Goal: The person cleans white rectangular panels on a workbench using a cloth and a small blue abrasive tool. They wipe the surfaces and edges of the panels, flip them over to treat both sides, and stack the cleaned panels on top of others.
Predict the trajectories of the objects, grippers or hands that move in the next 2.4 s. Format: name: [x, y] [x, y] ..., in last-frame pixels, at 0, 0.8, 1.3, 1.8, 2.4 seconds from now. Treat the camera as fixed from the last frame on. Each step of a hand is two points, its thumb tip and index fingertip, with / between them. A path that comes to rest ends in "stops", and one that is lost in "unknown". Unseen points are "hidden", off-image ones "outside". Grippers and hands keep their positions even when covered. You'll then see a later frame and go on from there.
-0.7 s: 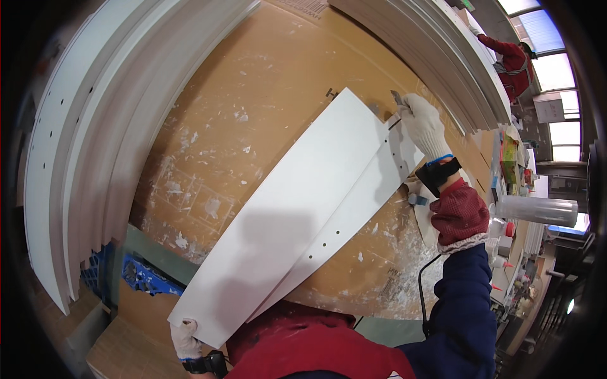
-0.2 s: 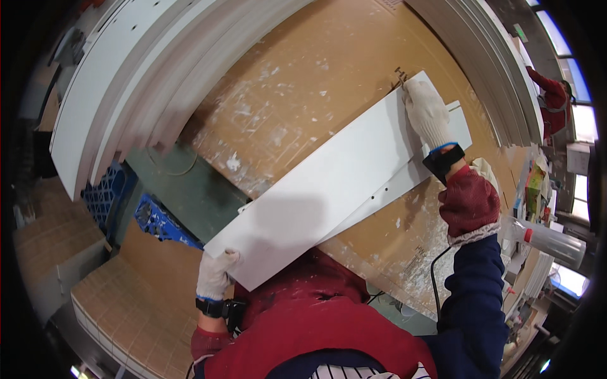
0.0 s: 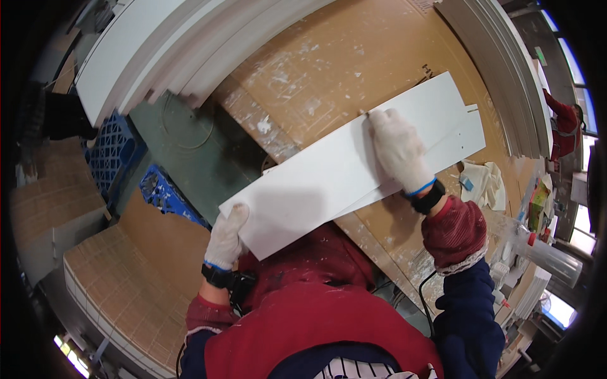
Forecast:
white rectangular panel: [349, 161] [337, 174] [333, 177] [331, 182] [326, 187]
small metal scraper blade: [365, 114] [300, 187] [262, 230] [253, 248] [279, 231]
left hand: [241, 206]/[255, 194] [201, 196]/[252, 183] [221, 198]/[256, 188] [254, 212]/[263, 214] [256, 214]/[271, 211]
right hand: [377, 130]/[377, 126] [289, 237]/[286, 233] [281, 243]/[278, 240] [277, 256]/[272, 253] [294, 247]/[284, 243]

